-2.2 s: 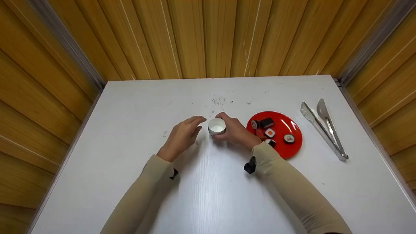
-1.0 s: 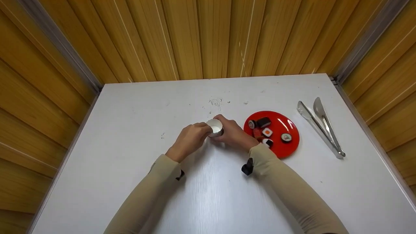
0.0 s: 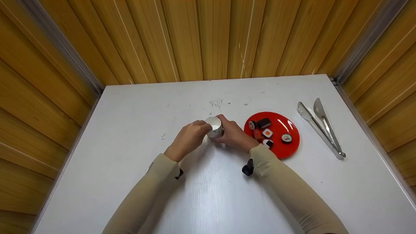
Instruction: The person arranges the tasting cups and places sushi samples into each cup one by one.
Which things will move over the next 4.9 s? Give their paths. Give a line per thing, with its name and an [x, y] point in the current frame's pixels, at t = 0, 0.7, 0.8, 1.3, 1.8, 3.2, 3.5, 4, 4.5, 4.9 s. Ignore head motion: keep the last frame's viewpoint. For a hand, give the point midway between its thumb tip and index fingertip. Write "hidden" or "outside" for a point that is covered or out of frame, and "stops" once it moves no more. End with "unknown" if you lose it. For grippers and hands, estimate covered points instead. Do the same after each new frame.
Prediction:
white patterned paper cup: [214, 126] [196, 114] [192, 114] [172, 113] [155, 115] [141, 121] stops
left hand: [213, 133] [196, 123] [192, 122] [173, 120] [157, 123] [143, 128] [144, 127] [143, 127] [147, 119] [155, 118]

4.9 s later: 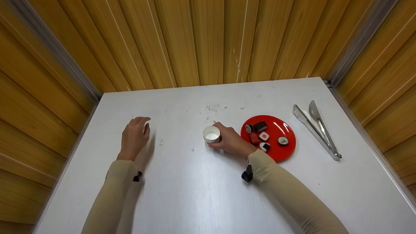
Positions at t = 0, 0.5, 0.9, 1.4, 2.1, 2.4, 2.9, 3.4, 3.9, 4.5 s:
left hand: [152, 124] [168, 125] [182, 127] [192, 130] [202, 134] [208, 137] [214, 142] stops

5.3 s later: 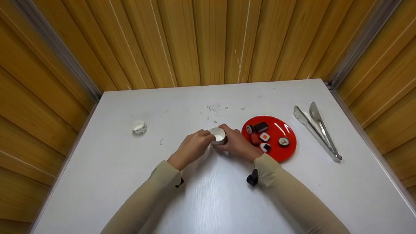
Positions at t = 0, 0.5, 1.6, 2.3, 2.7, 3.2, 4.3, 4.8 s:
white patterned paper cup: [218, 135] [217, 135] [216, 132] [208, 122] [196, 120] [181, 118] [165, 121] [165, 121]
left hand: [215, 143] [216, 143] [215, 141] [207, 130] [195, 127] [182, 125] [167, 125] [167, 127]

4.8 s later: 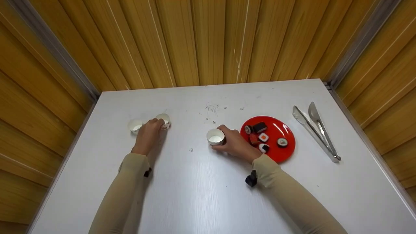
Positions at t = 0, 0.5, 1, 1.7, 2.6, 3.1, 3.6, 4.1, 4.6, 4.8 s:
left hand: [165, 128] [165, 127] [167, 127] [172, 124] [190, 125] [192, 127] [194, 128] [200, 129] [206, 132] [211, 134]

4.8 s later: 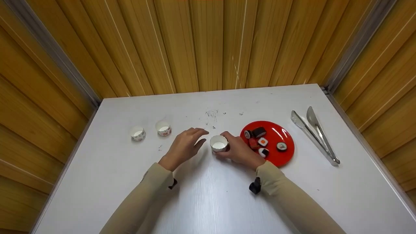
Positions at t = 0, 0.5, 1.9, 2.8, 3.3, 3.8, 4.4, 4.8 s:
white patterned paper cup: hidden hidden [220, 143] [220, 142] [218, 141] [216, 130] [200, 121] [196, 121]
left hand: [210, 139] [216, 143] [220, 152] [220, 151] [218, 149] [217, 139] [202, 129] [198, 128]

